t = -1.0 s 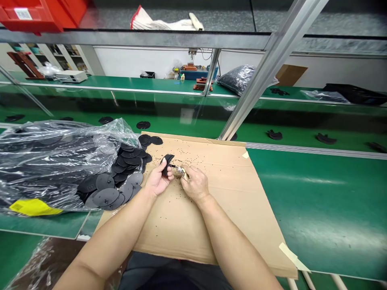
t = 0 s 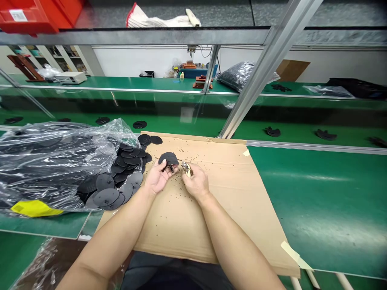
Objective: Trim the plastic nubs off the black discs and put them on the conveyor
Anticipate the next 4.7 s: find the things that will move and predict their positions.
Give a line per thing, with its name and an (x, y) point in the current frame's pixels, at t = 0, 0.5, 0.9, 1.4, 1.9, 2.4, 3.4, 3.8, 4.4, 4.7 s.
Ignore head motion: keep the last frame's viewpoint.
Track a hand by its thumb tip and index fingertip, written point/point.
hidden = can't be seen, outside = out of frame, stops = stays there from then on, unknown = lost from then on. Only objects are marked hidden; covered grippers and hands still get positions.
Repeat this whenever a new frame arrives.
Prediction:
cream-handled cutters: (186, 168) (180, 173) (177, 177) (177, 179) (178, 177) (194, 171) (126, 180) (179, 163) (196, 174) (192, 172)
curved black plastic piece: (168, 160) (166, 168) (167, 170) (168, 172) (168, 171) (172, 163) hidden hidden (170, 159) (168, 158)
black plastic disc: (135, 180) (135, 180) (135, 180) (135, 180) (135, 180) (135, 180) (154, 170) (165, 165) (180, 167) (175, 165)
right hand: (185, 172)/(182, 166) (181, 177)/(177, 171) (179, 181)/(174, 175) (180, 183)/(175, 181) (181, 183)/(175, 180) (184, 166)/(181, 162) (127, 185)/(124, 181) (165, 164)/(166, 162) (186, 167)/(185, 169) (181, 168)/(183, 166)

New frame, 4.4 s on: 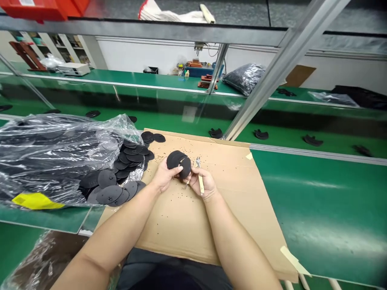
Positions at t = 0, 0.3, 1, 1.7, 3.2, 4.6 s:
cream-handled cutters: (200, 175) (196, 172) (198, 169) (195, 169) (191, 176) (197, 177)
curved black plastic piece: (174, 159) (171, 157) (175, 164) (176, 167) (178, 168) (177, 171)
left hand: (183, 167)/(177, 156) (180, 164)/(174, 156) (183, 167)/(177, 158) (183, 168)/(182, 162) (179, 165)/(181, 163) (174, 173)/(175, 173)
right hand: (191, 167)/(189, 169) (185, 168)/(187, 166) (188, 165)/(189, 166) (185, 167)/(186, 166) (183, 173)/(180, 170) (189, 170)/(190, 166)

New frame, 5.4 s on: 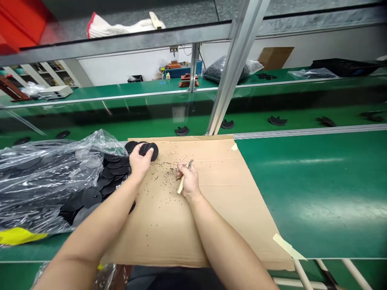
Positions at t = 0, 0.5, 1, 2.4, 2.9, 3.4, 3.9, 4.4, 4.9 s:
cream-handled cutters: (184, 176) (186, 176) (183, 174) (174, 173) (168, 174) (169, 175) (171, 175) (171, 174) (164, 181)
curved black plastic piece: (149, 151) (135, 133) stops
black plastic disc: (151, 151) (135, 133) stops
curved black plastic piece: (181, 131) (181, 131) (186, 123) (136, 172) (140, 168) (140, 169) (139, 168) (140, 166) (143, 174)
left hand: (151, 149)/(146, 144) (169, 131)/(162, 126) (184, 130)/(181, 123) (150, 162)/(153, 163) (153, 164)/(152, 167) (153, 165)/(152, 167) (153, 165)/(152, 167) (150, 164)/(149, 161) (152, 166)/(154, 162)
right hand: (179, 166)/(180, 166) (182, 165)/(182, 166) (176, 167)/(180, 163) (165, 174)/(166, 167) (166, 178)/(166, 168) (170, 178)/(167, 170) (172, 180)/(167, 174) (170, 180)/(167, 175) (165, 187)/(161, 181)

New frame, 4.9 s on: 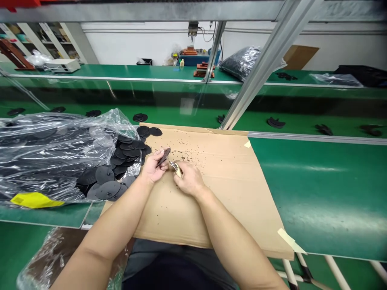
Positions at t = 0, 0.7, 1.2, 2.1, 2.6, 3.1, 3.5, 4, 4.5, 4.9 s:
cream-handled cutters: (177, 168) (175, 171) (179, 167) (108, 178) (100, 193) (170, 150) (194, 154) (191, 157) stops
curved black plastic piece: (164, 157) (167, 162) (166, 159) (169, 154) (170, 152) (169, 152) stops
black plastic disc: (105, 175) (105, 175) (105, 175) (105, 175) (102, 182) (158, 151) (182, 155) (178, 155) stops
right hand: (177, 174)/(173, 167) (179, 176)/(173, 171) (178, 171)/(174, 164) (116, 184)/(114, 180) (108, 192)/(107, 191) (155, 154)/(158, 148) (181, 154)/(185, 152) (182, 156)/(185, 156) stops

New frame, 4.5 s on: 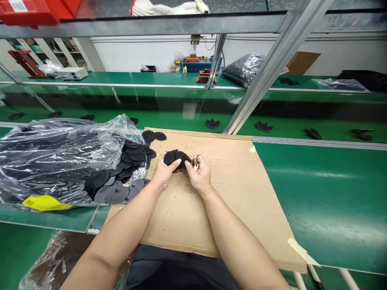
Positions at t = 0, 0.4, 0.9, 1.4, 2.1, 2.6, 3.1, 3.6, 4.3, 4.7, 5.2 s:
cream-handled cutters: (197, 164) (196, 163) (196, 163) (194, 169) (193, 170) (190, 171) (188, 171) (191, 170) stops
curved black plastic piece: (172, 158) (174, 159) (174, 160) (176, 163) (176, 161) (177, 165) (177, 165) (174, 161) (177, 162) (175, 161) (171, 156)
black plastic disc: (182, 160) (182, 160) (182, 160) (182, 163) (178, 162) (178, 165) (178, 165) (175, 161) (178, 162) (176, 162) (173, 156)
left hand: (181, 160)/(178, 154) (182, 163)/(181, 155) (182, 161)/(180, 155) (184, 165)/(184, 159) (180, 161)/(179, 157) (177, 157)/(182, 159) (177, 158)/(182, 162) (177, 158)/(175, 153) (180, 160)/(178, 156) (178, 158)/(176, 154) (176, 154)/(172, 149)
right hand: (187, 162)/(189, 161) (187, 161)/(189, 161) (185, 161)/(188, 162) (184, 163)/(188, 165) (184, 164)/(183, 159) (181, 168)/(179, 164) (182, 168)/(178, 166) (182, 164)/(184, 163) (186, 163)/(186, 167) (185, 163)/(185, 162) (191, 160)/(190, 158)

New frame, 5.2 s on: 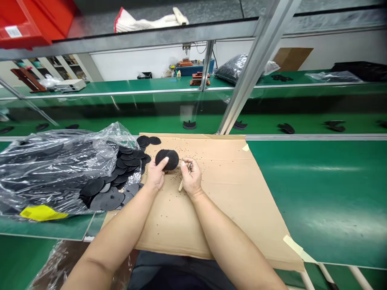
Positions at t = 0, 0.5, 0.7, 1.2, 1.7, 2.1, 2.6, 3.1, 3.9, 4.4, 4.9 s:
cream-handled cutters: (186, 173) (189, 172) (190, 170) (191, 170) (187, 167) (184, 165) (169, 171) (172, 171) (174, 171) (178, 168) (174, 172)
curved black plastic piece: (167, 160) (155, 129) (151, 128) (140, 127) stops
black plastic disc: (168, 160) (155, 129) (151, 128) (140, 127) stops
curved black plastic piece: (189, 125) (189, 125) (189, 125) (191, 123) (170, 134) (151, 162) (151, 164) (151, 164) (152, 163) (156, 159) (157, 164)
left hand: (168, 158)/(164, 152) (158, 127)/(155, 122) (155, 123)/(152, 119) (192, 124)/(185, 116) (174, 131)/(169, 129) (155, 157)/(154, 152) (155, 158)/(156, 154) (155, 157)/(156, 154) (155, 157)/(154, 154) (160, 161)/(156, 156) (158, 158)/(158, 158)
right hand: (182, 163)/(182, 161) (184, 163)/(182, 163) (185, 163)/(183, 163) (184, 164)/(184, 162) (177, 162)/(191, 156) (177, 167)/(181, 154) (167, 174)/(167, 162) (174, 172)/(169, 162) (170, 175)/(167, 164) (172, 171)/(172, 163) (171, 175)/(168, 166)

